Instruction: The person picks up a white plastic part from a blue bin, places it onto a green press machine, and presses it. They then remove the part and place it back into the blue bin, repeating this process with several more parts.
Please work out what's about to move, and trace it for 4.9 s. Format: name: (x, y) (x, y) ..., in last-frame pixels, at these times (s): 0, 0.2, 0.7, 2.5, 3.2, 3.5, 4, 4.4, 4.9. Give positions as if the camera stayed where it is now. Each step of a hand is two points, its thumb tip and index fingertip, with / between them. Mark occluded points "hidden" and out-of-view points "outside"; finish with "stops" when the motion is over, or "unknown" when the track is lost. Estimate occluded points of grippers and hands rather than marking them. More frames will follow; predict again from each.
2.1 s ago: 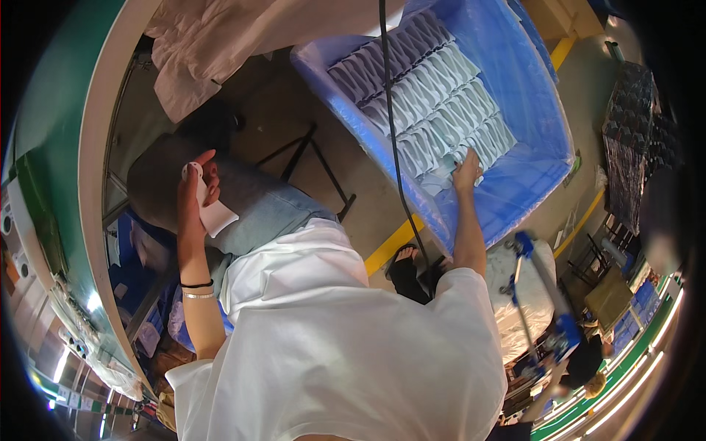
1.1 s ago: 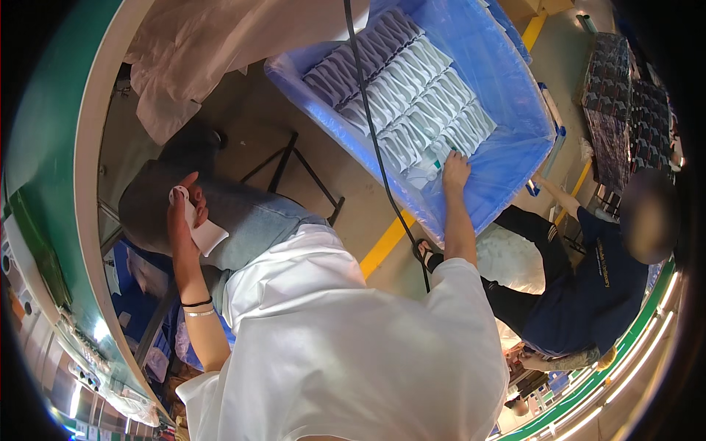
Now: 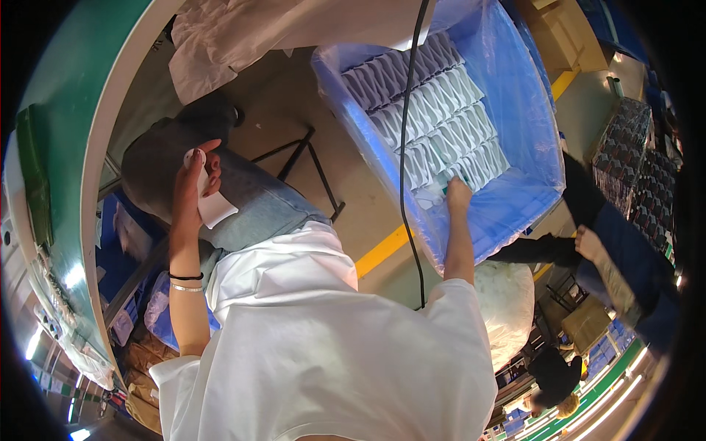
right hand: (450, 180)/(454, 182) (440, 184)/(446, 182) (444, 195)/(443, 189) (452, 190)/(452, 185) (445, 183)/(448, 186) (452, 173)/(454, 175) (439, 159)/(439, 158) (438, 159)/(437, 159) (438, 160)/(441, 150)

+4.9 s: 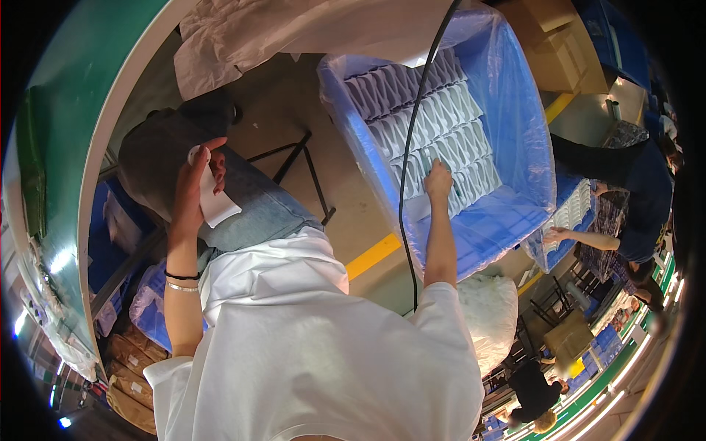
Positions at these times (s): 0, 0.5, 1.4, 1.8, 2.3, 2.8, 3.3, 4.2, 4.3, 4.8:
right hand: (433, 175)/(436, 166) (432, 173)/(434, 169) (439, 197)/(445, 194) (438, 193)/(450, 194) (436, 199)/(450, 194) (453, 191)/(454, 185) (449, 196)/(453, 192) (447, 200)/(448, 199) stops

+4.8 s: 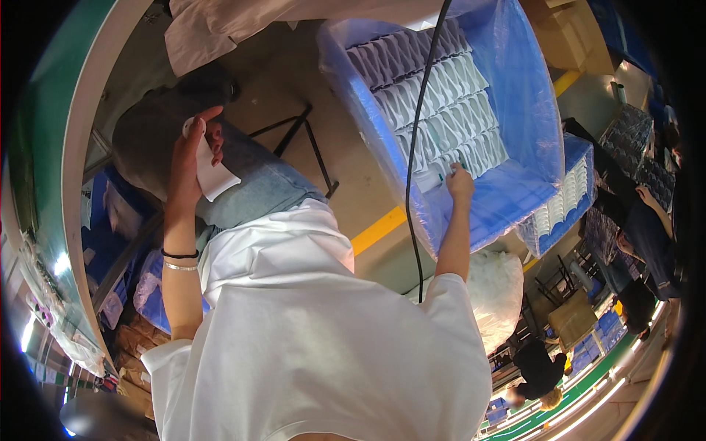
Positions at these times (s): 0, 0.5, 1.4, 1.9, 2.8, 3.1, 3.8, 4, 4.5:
white plastic arm with ring end: (208, 169) (211, 169) (323, 125) (434, 181) hidden hidden hidden hidden hidden
white plastic arm with ring end: hidden hidden hidden hidden hidden hidden (86, 350) (75, 345) (84, 331)
white curved plastic cover: hidden hidden hidden hidden hidden hidden (32, 218) (32, 218) (30, 244)
left hand: (199, 117)/(218, 110) (194, 119)/(218, 110) (226, 153)/(234, 98) (170, 151)/(189, 122) (211, 216)/(212, 187) (122, 405)/(94, 373) (37, 306)/(36, 302) (73, 332)/(82, 340) (93, 333)/(97, 332)
right hand: (453, 172)/(455, 169) (446, 172)/(449, 170) (336, 142)/(333, 132) (448, 178)/(449, 177) (481, 136)/(497, 131) unknown

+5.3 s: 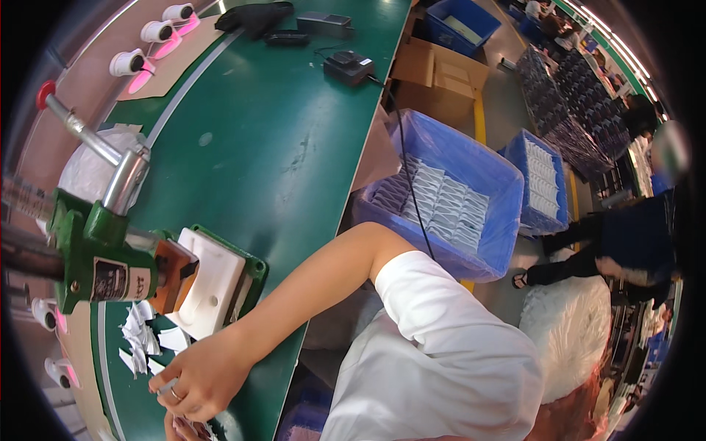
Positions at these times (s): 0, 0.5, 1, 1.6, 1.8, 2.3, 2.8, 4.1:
white plastic arm with ring end: (183, 419) (178, 407) (190, 419) (191, 411) (183, 412) (201, 407) (187, 335) (192, 305)
white curved plastic cover: (167, 388) (174, 396) (187, 390) (192, 387) (184, 382) (197, 397) hidden hidden
left hand: (170, 415)/(175, 402) (182, 418)/(177, 403) (188, 412)/(193, 405) (197, 407)/(200, 403) (193, 408)/(194, 402) (216, 405)/(198, 406) (209, 341)/(189, 329) (219, 314)/(206, 301)
right hand: (195, 407)/(191, 399) (203, 406)/(202, 402) (207, 402)/(201, 395) (213, 397)/(206, 391) (203, 403)/(183, 401) (199, 389)/(170, 382) (138, 171)/(127, 159) (204, 262)/(181, 237)

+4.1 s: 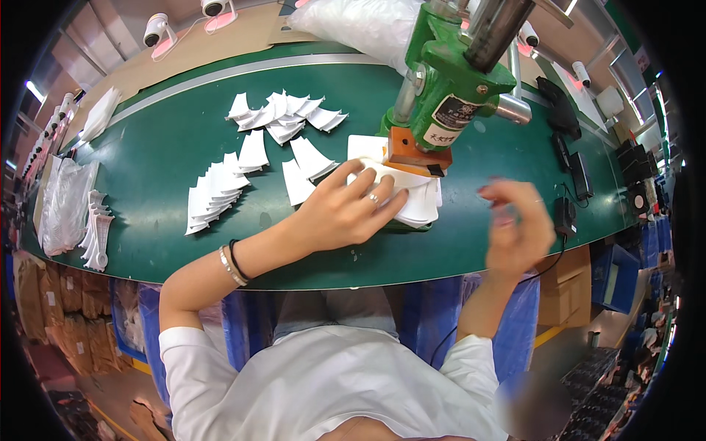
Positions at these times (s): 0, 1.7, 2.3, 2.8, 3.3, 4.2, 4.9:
white plastic arm with ring end: (395, 180) (394, 156) (410, 158) (418, 213) (503, 181) (495, 180) (495, 180)
white plastic arm with ring end: hidden (94, 245) (94, 245) (94, 245) (94, 245) (95, 227) (188, 122)
white curved plastic cover: (253, 151) (253, 151) (253, 151) (253, 151) (245, 158) (232, 171) (251, 169)
left hand: (383, 205)/(397, 190) (395, 202)/(376, 131) (403, 181)/(394, 153) (395, 231)/(394, 196) (262, 203)/(260, 161) (100, 242)/(105, 229) (180, 138)/(191, 122)

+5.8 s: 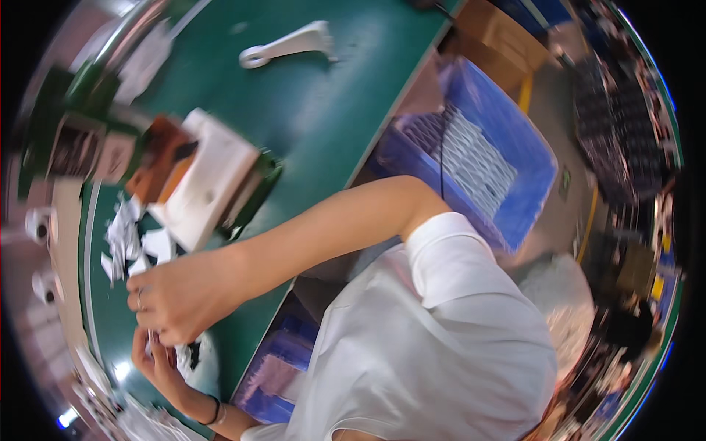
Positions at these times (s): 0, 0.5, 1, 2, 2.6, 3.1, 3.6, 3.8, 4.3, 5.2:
white plastic arm with ring end: (152, 336) (154, 349) (159, 353) (229, 197) (197, 179) (192, 173) (210, 183) (260, 249) (308, 43) (287, 58)
metal press lever with red knob: hidden (90, 60) (90, 60) hidden outside hidden hidden hidden outside hidden
left hand: (148, 332)/(145, 321) (146, 335)/(141, 323) (154, 340)/(148, 329) (228, 221)/(205, 207) (206, 202)/(176, 184) (213, 183)/(191, 176) (234, 196)/(209, 175) (296, 237)/(251, 203) (267, 315)/(255, 309) (326, 278)/(326, 259)
right hand: (179, 320)/(175, 314) (181, 335)/(175, 325) (187, 330)/(181, 325) (256, 150)/(249, 117) unknown

